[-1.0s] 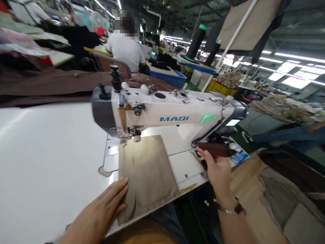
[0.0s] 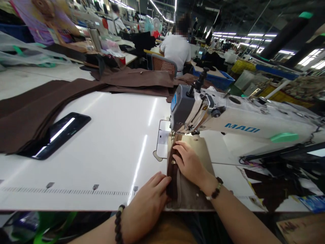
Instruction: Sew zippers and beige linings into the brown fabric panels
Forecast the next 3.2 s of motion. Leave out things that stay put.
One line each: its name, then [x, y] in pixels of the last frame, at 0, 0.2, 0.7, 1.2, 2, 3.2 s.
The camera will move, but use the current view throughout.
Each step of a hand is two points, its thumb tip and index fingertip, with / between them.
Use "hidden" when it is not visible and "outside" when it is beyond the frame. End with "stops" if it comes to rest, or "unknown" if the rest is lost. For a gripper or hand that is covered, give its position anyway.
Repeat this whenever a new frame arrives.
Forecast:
beige lining piece: [192, 173] [193, 172] [196, 183] [196, 182] [196, 174] [197, 175]
brown zipper: [174, 168] [175, 170] [175, 184] [175, 181] [176, 175] [179, 173]
left hand: [171, 196]/[167, 200] [171, 199]/[167, 205] [171, 221]/[168, 226] [171, 167]/[173, 166] [173, 157]/[175, 150] [182, 215]/[187, 211]
right hand: [177, 154]/[171, 151] [177, 158]/[172, 146] [178, 166]/[172, 155] [177, 167]/[172, 155] [178, 164]/[172, 152] [178, 160]/[174, 148]

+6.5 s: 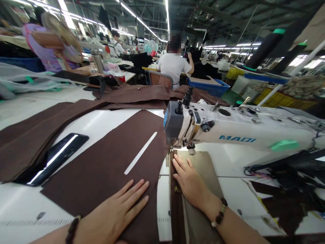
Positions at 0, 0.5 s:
brown zipper: [177, 193] [177, 210]
brown fabric panel with slit: [119, 166] [127, 161]
left hand: outside/[150, 200] [164, 191]/[172, 175]

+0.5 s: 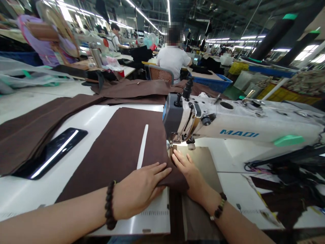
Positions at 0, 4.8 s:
brown fabric panel with slit: [124, 156] [157, 183]
left hand: [162, 185]/[171, 170] [166, 171]/[172, 162]

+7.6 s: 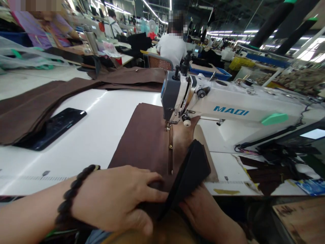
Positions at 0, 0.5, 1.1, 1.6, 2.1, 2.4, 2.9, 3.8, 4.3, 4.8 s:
beige lining piece: [206, 156] [202, 150] [202, 149] [201, 149] [204, 149] [203, 149] [200, 144] [198, 135] stops
brown zipper: [171, 150] [171, 150] [171, 150] [170, 137] [171, 139] [171, 141] [171, 137] stops
brown fabric panel with slit: [155, 159] [153, 164] [152, 165] [152, 162] [152, 158] [152, 155] [154, 150] [150, 139] stops
left hand: [157, 209]/[177, 189] [160, 191]/[171, 174] [163, 190]/[171, 176] [162, 190]/[171, 175] [167, 191]/[174, 175] [166, 188]/[173, 174] [166, 175]/[171, 163] [164, 151]/[170, 144] [166, 155]/[172, 145] [165, 157]/[171, 145]
right hand: [179, 200]/[170, 195] [181, 203]/[169, 185] [187, 202]/[176, 190] [171, 165]/[168, 149] [176, 160]/[171, 147] [175, 160]/[171, 149] [175, 149]/[172, 140] [173, 135]/[170, 129] stops

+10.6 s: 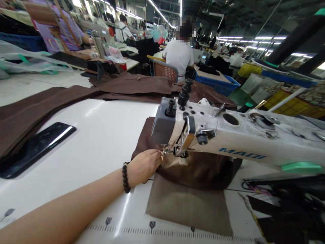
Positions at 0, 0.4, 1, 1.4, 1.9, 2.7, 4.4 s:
beige lining piece: [189, 205] [189, 205] [195, 223] [216, 191] hidden hidden hidden
brown zipper: hidden hidden hidden hidden hidden [194, 168] [192, 160]
brown fabric panel with slit: [188, 163] [193, 165] [195, 172] [203, 165] [202, 179] [190, 182] [180, 174]
left hand: [161, 164]/[161, 166] [156, 165]/[162, 166] [161, 174]/[165, 169] [166, 164]/[166, 169] [167, 171]/[161, 175] [162, 183]/[164, 168] [165, 180]/[162, 160]

